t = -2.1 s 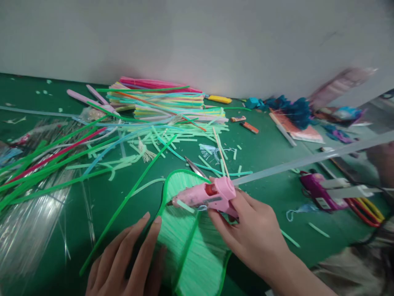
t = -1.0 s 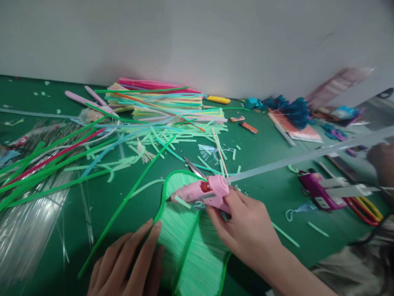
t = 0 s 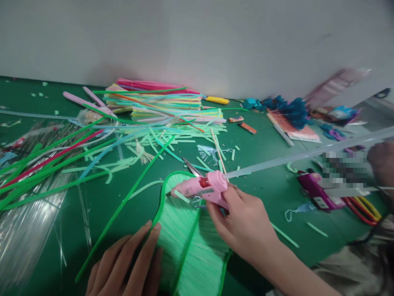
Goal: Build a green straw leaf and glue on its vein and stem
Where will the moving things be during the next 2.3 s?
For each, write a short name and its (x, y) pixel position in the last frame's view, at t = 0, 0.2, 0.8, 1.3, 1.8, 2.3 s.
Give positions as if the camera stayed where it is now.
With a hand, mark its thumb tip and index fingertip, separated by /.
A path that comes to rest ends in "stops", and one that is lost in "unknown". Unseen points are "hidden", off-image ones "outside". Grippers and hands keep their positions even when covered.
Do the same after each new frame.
pink hot glue gun: (204, 186) (203, 185) (203, 181) (203, 179) (204, 177) (205, 176)
right hand: (216, 197)/(214, 203) (216, 196)/(214, 202) (214, 194)/(212, 198) (215, 192)/(211, 194) stops

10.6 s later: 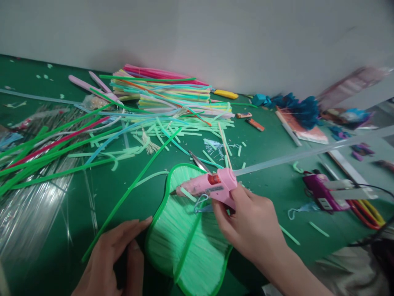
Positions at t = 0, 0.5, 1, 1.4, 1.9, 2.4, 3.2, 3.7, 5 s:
pink hot glue gun: (213, 184) (213, 182) (226, 164) (278, 142) (268, 159) (268, 162) stops
long green pipe cleaner: (130, 188) (130, 188) (130, 188) (130, 188) (120, 159) (149, 145) (162, 142) (158, 146) (147, 166)
right hand: (222, 196)/(219, 194) (223, 194)/(223, 203) (220, 177)/(232, 185) (270, 154)/(275, 164) (266, 161)/(271, 174) (245, 172)/(241, 170) (233, 177)/(225, 172) (221, 184)/(214, 176) (209, 169)/(200, 162)

